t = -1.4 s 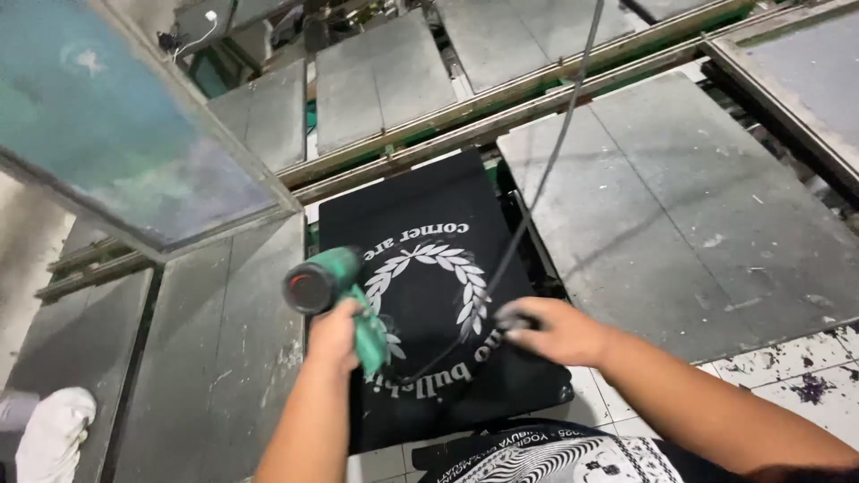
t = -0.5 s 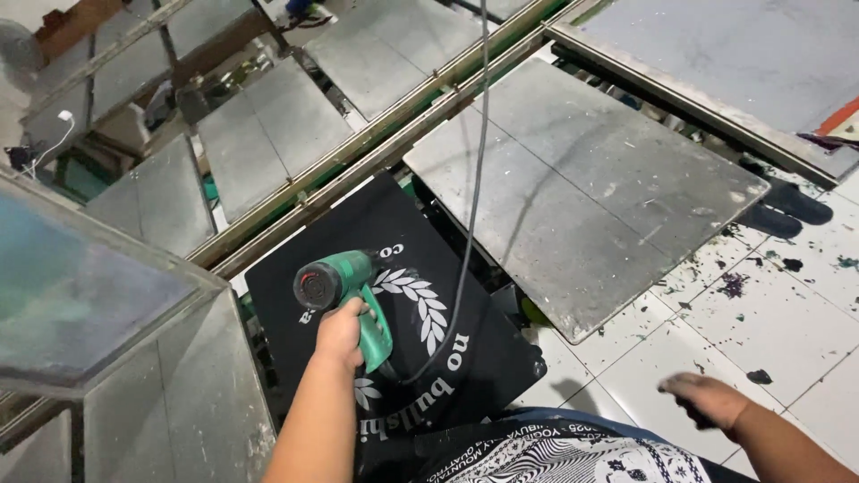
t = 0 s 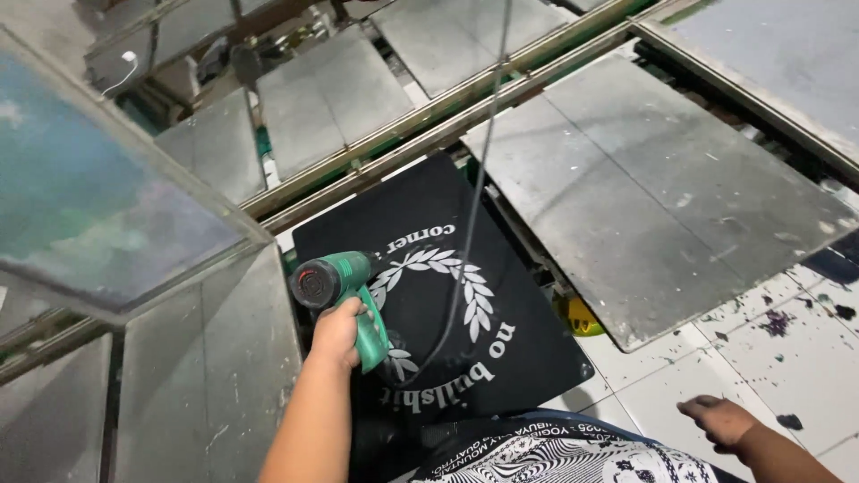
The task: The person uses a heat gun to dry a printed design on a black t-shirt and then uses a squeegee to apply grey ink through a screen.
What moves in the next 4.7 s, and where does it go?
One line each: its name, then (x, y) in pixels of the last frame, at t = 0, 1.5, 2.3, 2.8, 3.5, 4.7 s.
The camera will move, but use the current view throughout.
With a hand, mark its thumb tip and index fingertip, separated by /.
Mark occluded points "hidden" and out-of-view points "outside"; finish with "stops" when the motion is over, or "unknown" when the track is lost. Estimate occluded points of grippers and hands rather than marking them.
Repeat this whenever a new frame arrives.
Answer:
green heat gun: (344, 293) (364, 305) (336, 317) (345, 323) (391, 313) (348, 335)
left hand: (364, 308)/(363, 311) (387, 321)/(385, 326) (363, 333)/(361, 336) (382, 333)/(370, 338) (424, 330)/(420, 335) (365, 347)/(367, 346)
right hand: (679, 403)/(682, 412) (500, 351)/(497, 307) (490, 357)/(495, 303) (500, 360)/(489, 306) (516, 336)/(508, 287) (501, 350)/(501, 295)

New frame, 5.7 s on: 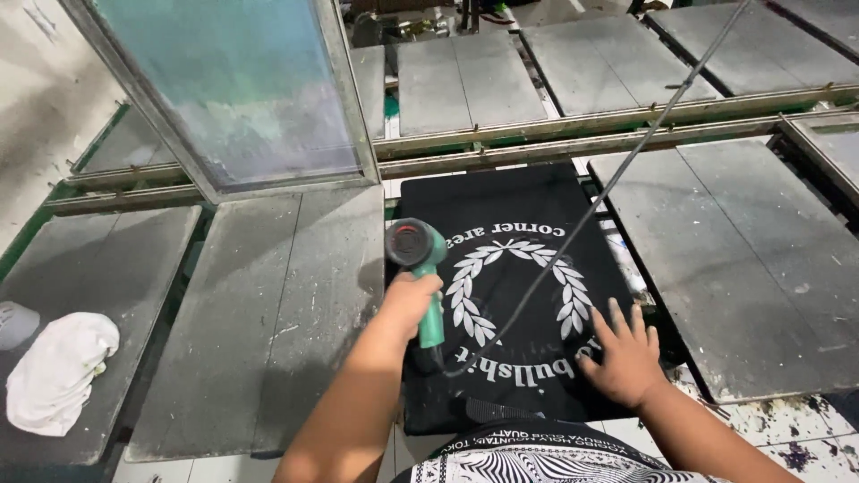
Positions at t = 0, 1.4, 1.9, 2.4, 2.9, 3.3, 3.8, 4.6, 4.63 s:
green heat gun: (420, 263) (499, 300) (438, 312) (461, 293) (423, 277) (466, 284) (389, 275) stops
left hand: (437, 282)/(434, 284) (517, 330)/(514, 334) (454, 336)/(453, 331) (480, 321)/(467, 322) (440, 305)/(438, 310) (474, 318)/(478, 323) (402, 298)/(404, 305) (422, 299)/(405, 305) (421, 299)/(408, 305)
right hand: (577, 357)/(593, 308) (582, 353)/(582, 302) (594, 348)/(587, 300) (577, 347)/(577, 302) (557, 354)/(564, 310) (551, 368)/(559, 324) (539, 373)/(555, 328) (557, 361)/(570, 317) (559, 360)/(573, 316)

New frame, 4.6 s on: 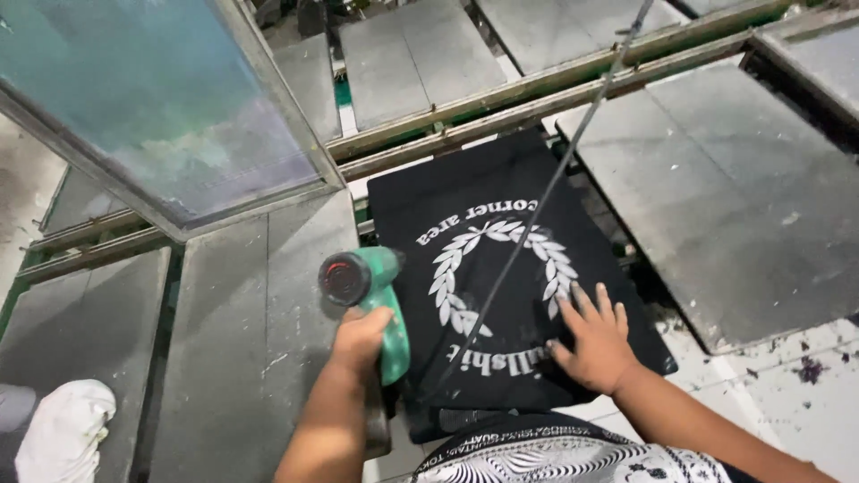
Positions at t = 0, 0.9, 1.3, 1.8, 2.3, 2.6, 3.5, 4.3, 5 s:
green heat gun: (366, 293) (479, 302) (498, 313) (597, 268) (630, 290) (647, 320) (630, 322) (627, 322) (630, 313)
left hand: (400, 311)/(390, 318) (502, 318)/(490, 312) (524, 320)/(517, 326) (646, 291)/(628, 280) (624, 322)/(606, 312) (546, 339)/(543, 330) (507, 359)/(508, 350) (498, 356)/(498, 348) (501, 360)/(503, 354)
right hand: (551, 344)/(559, 297) (633, 316)/(627, 269) (657, 312)/(648, 314) (634, 328)/(612, 292) (672, 333)/(654, 314) (695, 354)/(668, 344) (655, 372)/(654, 355) (651, 374)/(653, 365) (654, 363)/(653, 354)

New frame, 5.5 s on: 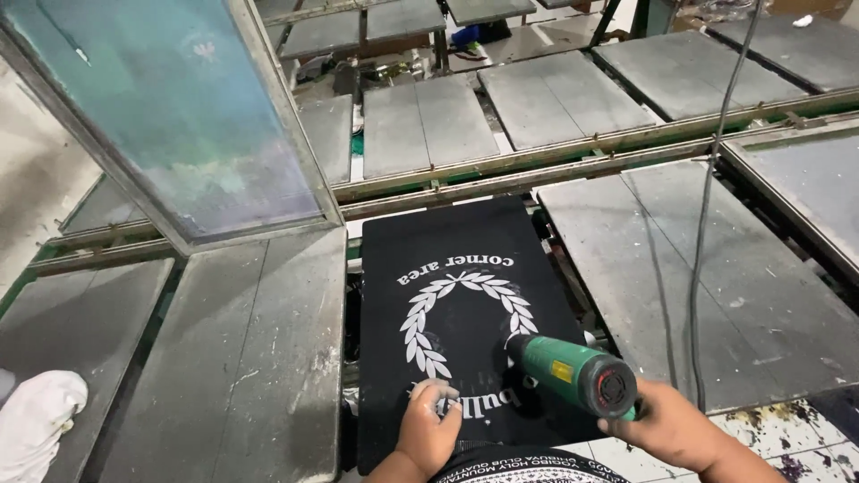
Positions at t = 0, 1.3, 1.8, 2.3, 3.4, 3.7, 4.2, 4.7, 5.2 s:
green heat gun: (577, 374) (583, 364) (568, 380) (574, 383) (442, 360) (421, 321) (424, 269) (419, 262) (422, 250)
left hand: (455, 405)/(458, 400) (454, 396)/(456, 391) (455, 390)/(458, 385) (442, 401)/(445, 396) (367, 415)/(372, 409) (358, 413)/(362, 409) stops
right hand: (600, 425)/(598, 406) (610, 414)/(606, 399) (599, 428)/(591, 407) (588, 439)/(589, 427) (459, 399)/(461, 377) (442, 356)/(446, 331) (425, 293)/(450, 277) (426, 286)/(448, 278) (419, 273)/(448, 262)

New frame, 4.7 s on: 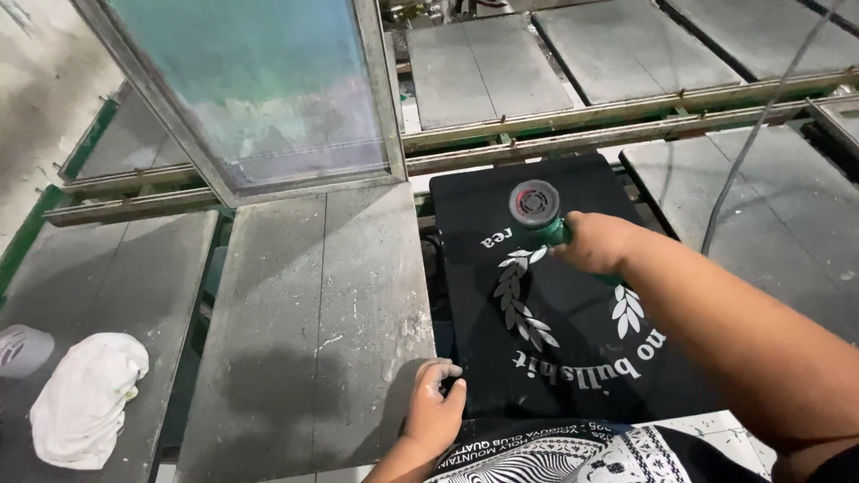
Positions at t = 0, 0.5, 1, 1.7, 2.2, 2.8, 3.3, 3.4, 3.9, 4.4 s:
green heat gun: (540, 223) (539, 209) (535, 212) (555, 264) (577, 300) (648, 348) (676, 372) (681, 369) (755, 322) (682, 371)
left hand: (458, 381)/(460, 375) (459, 386)/(461, 378) (456, 404)/(456, 396) (451, 410)/(453, 403) (458, 410)/(460, 403) (541, 403)/(539, 398) (582, 407)/(576, 401) (585, 406)/(577, 401) (599, 404)/(594, 395) (570, 400)/(565, 391)
right hand: (552, 250)/(570, 242) (542, 235)/(564, 224) (537, 237)/(560, 234) (572, 301)/(574, 274) (612, 344)/(598, 314) (692, 383)/(673, 370) (728, 393)/(690, 369) (731, 395)/(714, 381) (822, 354)/(808, 342) (749, 392)/(726, 377)

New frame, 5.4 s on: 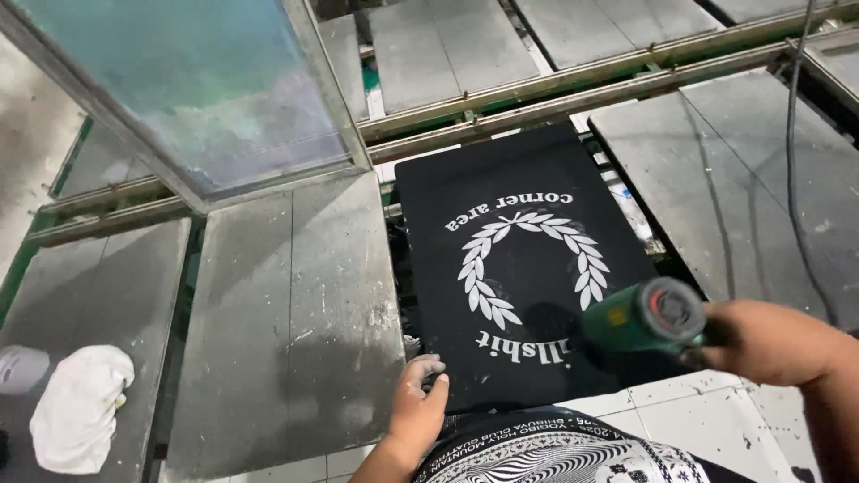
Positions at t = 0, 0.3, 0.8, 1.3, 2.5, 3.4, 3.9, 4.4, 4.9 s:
green heat gun: (644, 321) (655, 279) (665, 264) (675, 267) (683, 276) (674, 304) (680, 302) (688, 296) (689, 295)
left hand: (442, 377)/(445, 369) (438, 376)/(441, 368) (477, 373)/(475, 365) (516, 371)/(513, 363) (522, 345)/(520, 339) (515, 349)/(517, 342) (518, 354)/(518, 348) (532, 353)/(531, 346) (548, 355)/(547, 349)
right hand: (687, 361)/(680, 339) (685, 319)/(689, 295) (698, 300)/(699, 279) (720, 297)/(706, 281) (730, 309)/(716, 296) (700, 354)/(691, 336) (706, 351)/(696, 339) (727, 341)/(709, 328) (736, 330)/(724, 326)

